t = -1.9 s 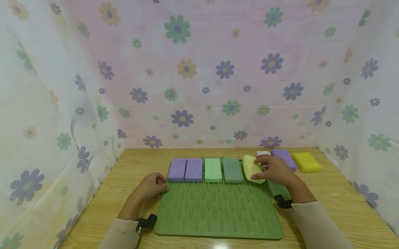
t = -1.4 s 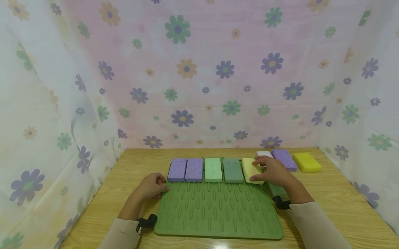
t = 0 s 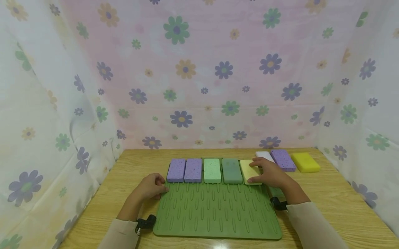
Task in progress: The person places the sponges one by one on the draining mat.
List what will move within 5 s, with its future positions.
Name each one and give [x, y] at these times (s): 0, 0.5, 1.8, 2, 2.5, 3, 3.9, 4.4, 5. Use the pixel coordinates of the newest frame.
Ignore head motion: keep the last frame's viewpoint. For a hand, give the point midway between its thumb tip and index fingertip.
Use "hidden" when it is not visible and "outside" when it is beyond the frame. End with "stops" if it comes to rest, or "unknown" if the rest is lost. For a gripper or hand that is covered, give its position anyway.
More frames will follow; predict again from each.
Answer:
light green speckled sponge: [276, 189] [276, 189] [276, 189] [276, 189] [276, 189] [277, 182] [277, 183] [279, 182] [274, 179]
right hand: [253, 173] [252, 172] [265, 168] [268, 171] [276, 177] [278, 180] [279, 184] [280, 182] [274, 179]

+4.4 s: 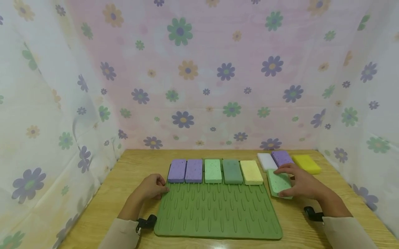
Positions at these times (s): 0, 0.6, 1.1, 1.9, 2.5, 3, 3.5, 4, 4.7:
light green speckled sponge: [280, 183] [276, 180] [260, 182] [230, 186] [216, 189] [203, 191] [189, 195] [180, 197] [172, 199]
right hand: [281, 183] [275, 180] [259, 183] [229, 189] [214, 192] [201, 194] [187, 199] [178, 200] [171, 203]

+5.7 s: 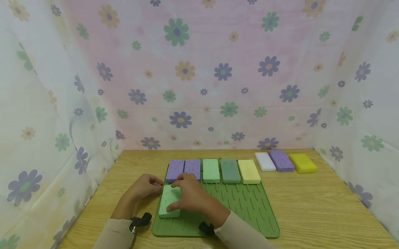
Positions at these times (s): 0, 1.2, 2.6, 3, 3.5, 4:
right hand: [171, 199] [209, 181] [278, 156] [297, 156] [310, 161] [313, 164]

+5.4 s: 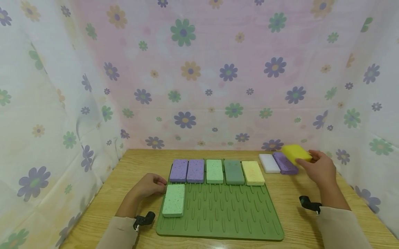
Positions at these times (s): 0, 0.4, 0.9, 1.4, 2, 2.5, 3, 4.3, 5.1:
bright yellow sponge: [297, 154] [284, 151] [273, 147] [256, 151] [232, 166] [220, 179] [206, 192] [197, 199] [196, 199]
right hand: [309, 154] [296, 152] [284, 149] [267, 155] [245, 169] [232, 181] [218, 192] [208, 200] [207, 201]

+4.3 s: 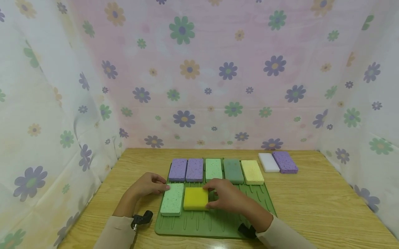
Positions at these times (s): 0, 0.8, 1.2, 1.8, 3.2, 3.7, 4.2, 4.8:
right hand: [207, 200] [206, 200] [206, 199] [216, 188] [263, 153] [278, 152] [288, 158] [288, 164]

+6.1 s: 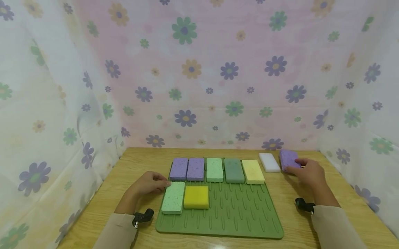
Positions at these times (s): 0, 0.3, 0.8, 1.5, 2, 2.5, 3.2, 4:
purple speckled sponge: [290, 161] [288, 159] [279, 156] [259, 163] [247, 171] [235, 184] [226, 196] [222, 199]
right hand: [295, 164] [293, 163] [282, 161] [264, 168] [252, 178] [239, 191] [229, 203] [227, 209]

